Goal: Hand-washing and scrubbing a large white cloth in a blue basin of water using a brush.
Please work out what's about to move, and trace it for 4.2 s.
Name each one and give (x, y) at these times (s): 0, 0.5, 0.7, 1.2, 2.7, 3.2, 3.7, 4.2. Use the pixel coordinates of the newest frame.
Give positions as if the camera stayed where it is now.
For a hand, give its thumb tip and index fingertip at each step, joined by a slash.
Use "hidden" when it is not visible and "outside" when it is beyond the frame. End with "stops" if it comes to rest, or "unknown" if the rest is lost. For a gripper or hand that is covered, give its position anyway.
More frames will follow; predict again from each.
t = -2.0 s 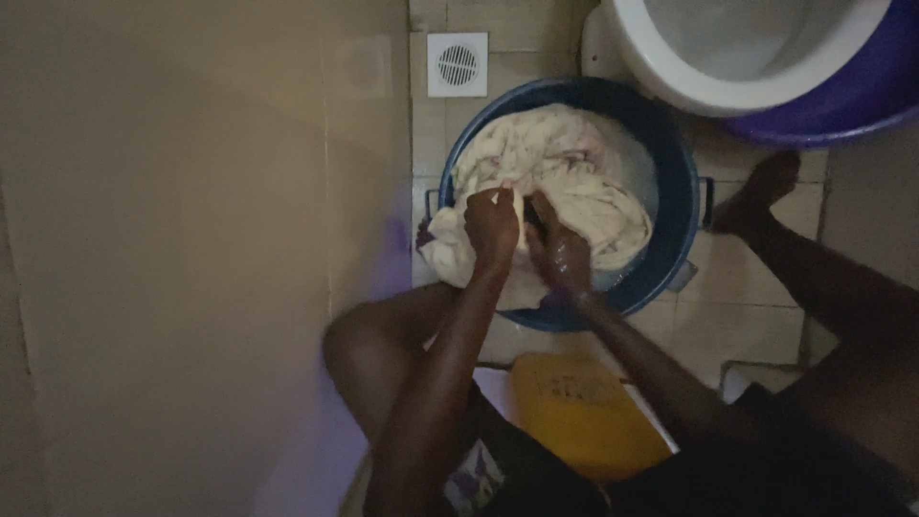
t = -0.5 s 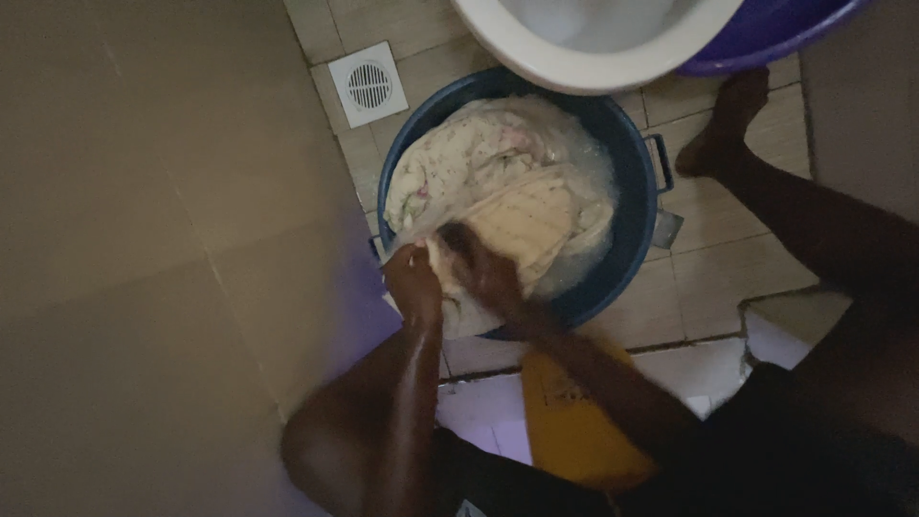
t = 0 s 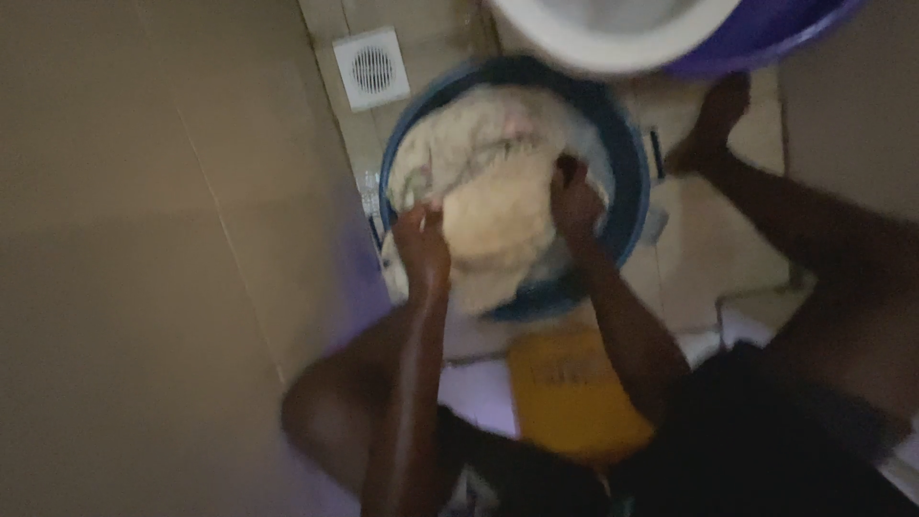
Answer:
large white cloth: (491, 213) (505, 194) (487, 202) (501, 202) (501, 205) (531, 195) (512, 256) (521, 210)
black and red scrubbing brush: (569, 172) (494, 226) (557, 170) (573, 166) (585, 191) (684, 186) (699, 178) (628, 88)
left hand: (436, 201)/(444, 199) (435, 191)/(447, 195) (434, 197)/(445, 202) (455, 189)/(456, 201) (424, 199)/(440, 204) (463, 208)/(479, 202) (437, 243)/(423, 223) (499, 242)/(496, 259)
right hand: (548, 178)/(562, 168) (500, 221)/(515, 204) (533, 163)/(549, 167) (561, 151)/(570, 151) (585, 165)/(590, 166) (656, 195)/(658, 190) (641, 229)/(682, 187) (601, 122)/(618, 80)

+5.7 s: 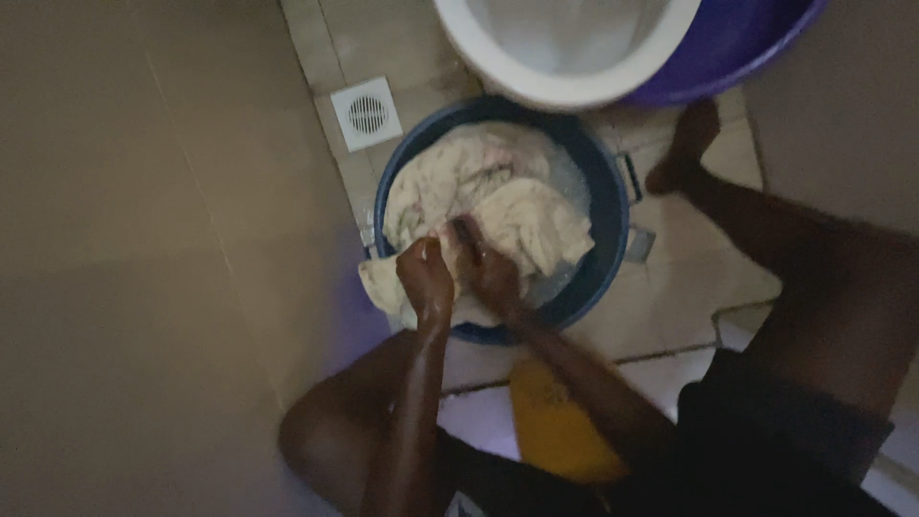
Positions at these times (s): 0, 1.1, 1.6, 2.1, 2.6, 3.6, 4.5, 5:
large white cloth: (495, 215) (495, 240) (490, 239) (487, 237) (483, 238) (487, 242) (465, 248) (471, 244)
black and red scrubbing brush: (465, 237) (476, 231) (559, 229) (558, 227) (557, 224) (571, 204) (500, 242) (526, 170)
left hand: (431, 238)/(452, 251) (427, 230)/(438, 250) (485, 223)/(482, 199) (491, 217)/(481, 199) (482, 226)/(470, 200) (477, 288)/(463, 290) (496, 269)/(501, 274) (493, 267)/(496, 267)
right hand: (463, 239)/(477, 205) (478, 238)/(495, 202) (549, 235)/(560, 236) (546, 229)/(558, 228) (544, 228)/(554, 226) (557, 203)/(561, 206) (504, 230)/(501, 223) (503, 194)/(517, 180)

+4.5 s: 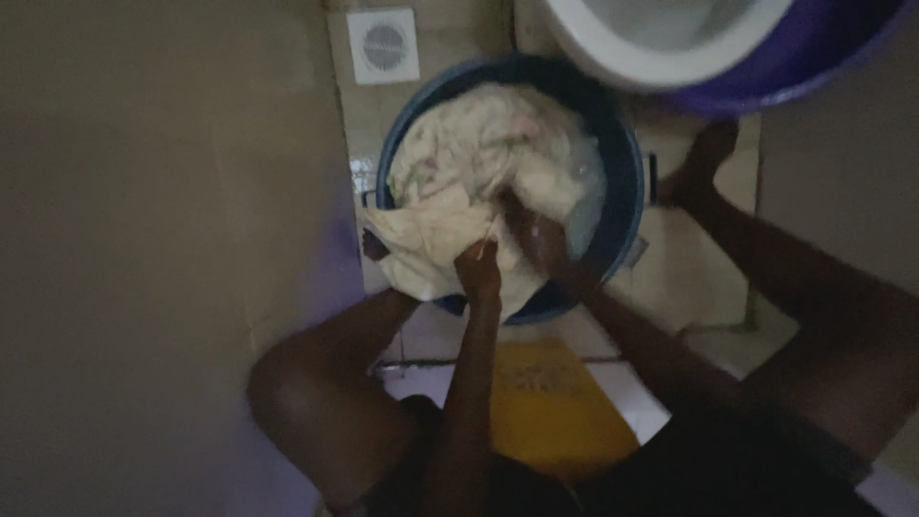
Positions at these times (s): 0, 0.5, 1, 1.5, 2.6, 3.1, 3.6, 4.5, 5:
large white cloth: (467, 208) (476, 206) (487, 201) (479, 201) (493, 205) (469, 215) (478, 205) (463, 195) (505, 206)
black and red scrubbing brush: (511, 208) (551, 139) (579, 188) (537, 167) (582, 187) (557, 188) (573, 174) (539, 190) (598, 168)
left hand: (495, 237)/(498, 243) (495, 234)/(497, 234) (496, 218)/(489, 237) (500, 210)/(490, 230) (470, 216)/(460, 218) (515, 162)/(511, 167) (534, 184)/(529, 203) (497, 189)/(498, 193) (458, 182)/(448, 182)
right hand: (521, 196)/(514, 189) (522, 159)/(538, 148) (564, 180)/(570, 176) (522, 170)/(543, 168) (576, 173)/(581, 182) (537, 185)/(549, 194) (546, 178)/(562, 178) (531, 175)/(542, 184) (592, 167)/(597, 162)

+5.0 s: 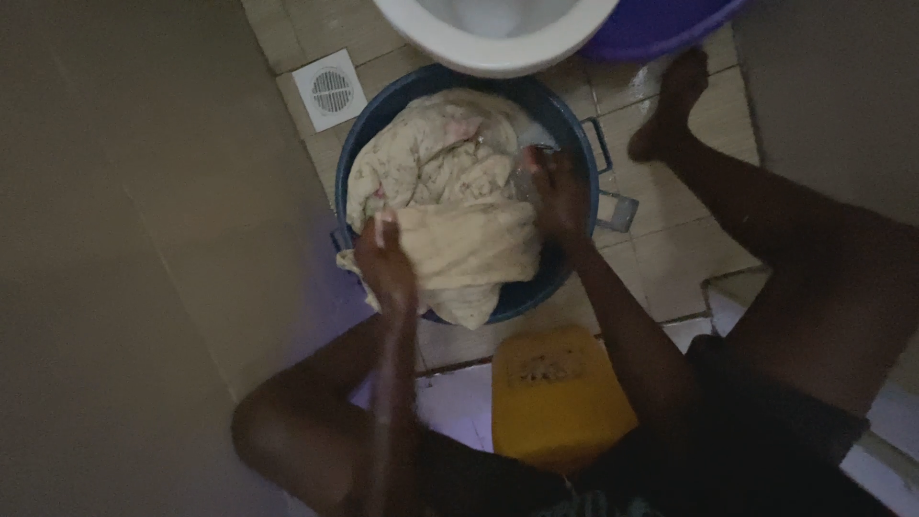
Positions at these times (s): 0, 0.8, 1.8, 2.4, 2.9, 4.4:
large white cloth: (452, 230) (423, 221) stops
black and red scrubbing brush: (536, 167) (437, 210) (426, 207) (444, 224) (452, 216) (487, 239)
pale bar of soap: (606, 210) (616, 214) (535, 175) (460, 221) (531, 177) (600, 209)
left hand: (390, 226)/(387, 226) (453, 186)/(454, 191) (390, 168)/(436, 187) (436, 198)/(445, 208) (445, 184)/(452, 190) (473, 206)/(478, 210)
right hand: (526, 168)/(536, 160) (615, 211)/(624, 218) (517, 166)/(538, 152) (451, 230)/(451, 209) (541, 162)/(541, 155) (513, 207)/(502, 204)

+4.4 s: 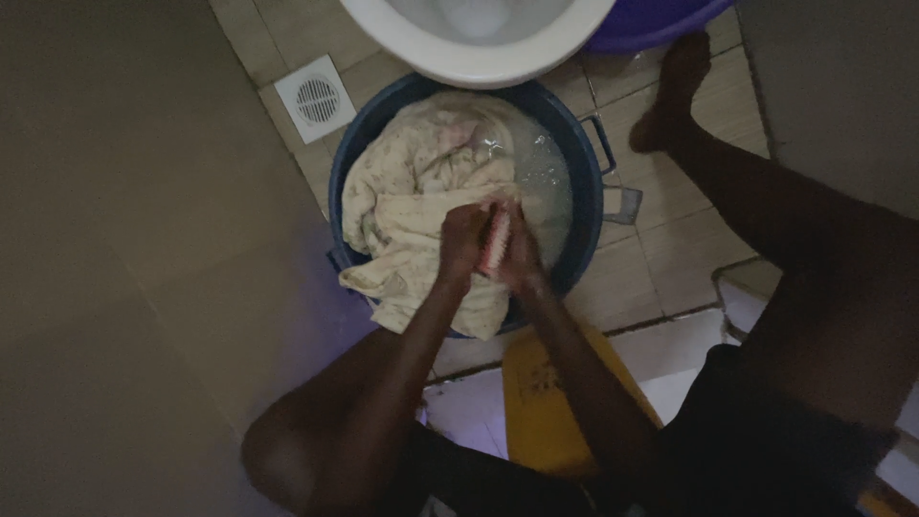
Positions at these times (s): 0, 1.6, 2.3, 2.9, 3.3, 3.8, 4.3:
large white cloth: (431, 223) (346, 201) (452, 231) (435, 223) (423, 220) (444, 219) (426, 228)
black and red scrubbing brush: (497, 238) (478, 192) (525, 152) (530, 164) (451, 196) (429, 197) (455, 160)
left hand: (481, 205)/(486, 208) (250, 185)/(237, 211) (402, 207)/(384, 192) (360, 235)/(345, 231) (371, 200)/(360, 207) (347, 210)/(370, 222) (322, 222)/(362, 243)
right hand: (523, 204)/(510, 201) (456, 147)/(450, 147) (525, 146)/(521, 140) (515, 145)/(511, 161) (487, 184)/(474, 193) (435, 209)/(437, 188) (439, 157)/(455, 156)

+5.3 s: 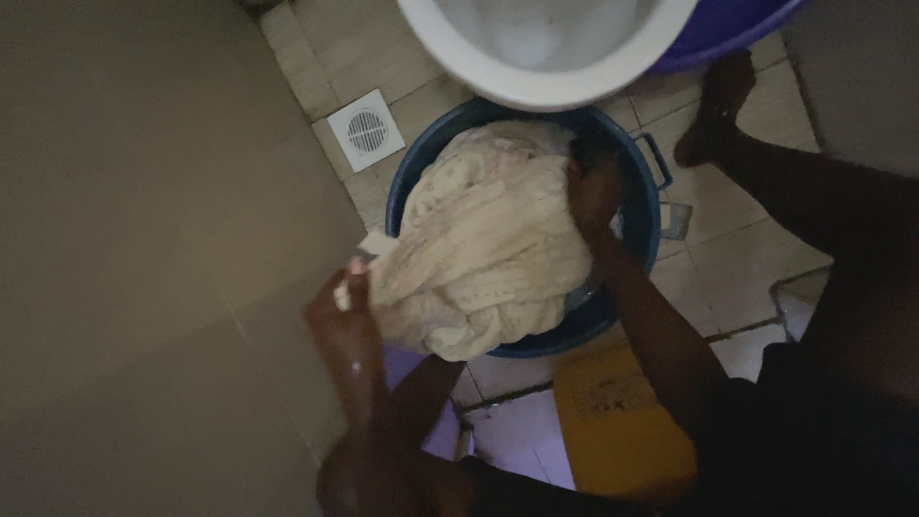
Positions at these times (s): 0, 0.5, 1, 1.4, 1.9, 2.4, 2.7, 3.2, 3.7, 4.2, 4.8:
large white cloth: (481, 247) (498, 239) (491, 253) (479, 248) (505, 244) (485, 264) (468, 257) (455, 249) (464, 260) (448, 257) (459, 248)
black and red scrubbing brush: (586, 158) (572, 175) (571, 169) (575, 171) (521, 218) (502, 221) (529, 185) (493, 224) (561, 184) (580, 136) (528, 157)
left hand: (361, 267)/(379, 281) (492, 221)/(476, 194) (477, 209)/(474, 206) (494, 218)/(488, 208) (498, 263)/(482, 276) (460, 279)/(455, 272) (446, 244)/(451, 236) (437, 249)/(445, 242) (427, 251)/(438, 241) (337, 247)/(346, 237) (365, 234)/(374, 230)
right hand: (563, 160)/(599, 153) (552, 166)/(564, 174) (561, 164)/(568, 164) (562, 161)/(566, 172) (513, 233)/(524, 204) (503, 234)/(502, 211) (518, 195)/(531, 180) (491, 223)/(508, 205) (547, 196)/(566, 181) (563, 134)/(581, 117) (521, 161)/(529, 149)

